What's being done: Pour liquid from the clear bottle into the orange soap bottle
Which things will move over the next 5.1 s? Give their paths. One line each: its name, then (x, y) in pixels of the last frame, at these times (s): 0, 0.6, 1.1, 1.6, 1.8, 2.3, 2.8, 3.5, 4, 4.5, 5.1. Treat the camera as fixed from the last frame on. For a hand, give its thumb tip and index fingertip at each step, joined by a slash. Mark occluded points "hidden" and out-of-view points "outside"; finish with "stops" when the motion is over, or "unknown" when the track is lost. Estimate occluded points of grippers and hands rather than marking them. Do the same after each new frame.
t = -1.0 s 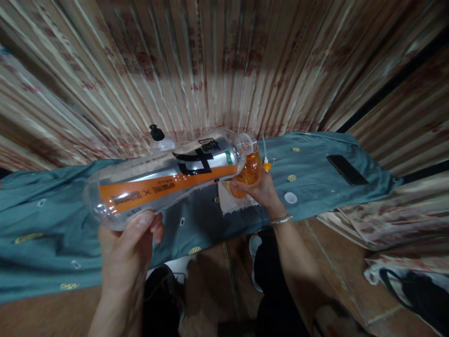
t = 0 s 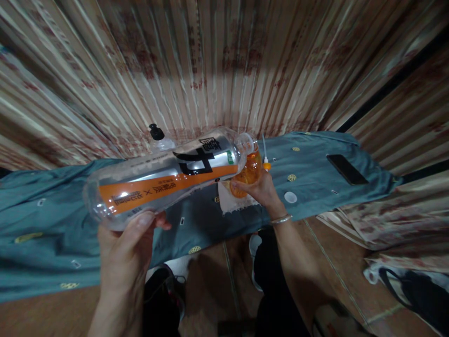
left hand: (155, 212)/(151, 210) (157, 213)/(151, 197) (163, 212)/(150, 195) (162, 212)/(149, 197) (163, 212)/(150, 199) (164, 211)/(148, 197) (164, 211)/(151, 200) (163, 211)/(152, 202) (165, 211)/(150, 197) stops

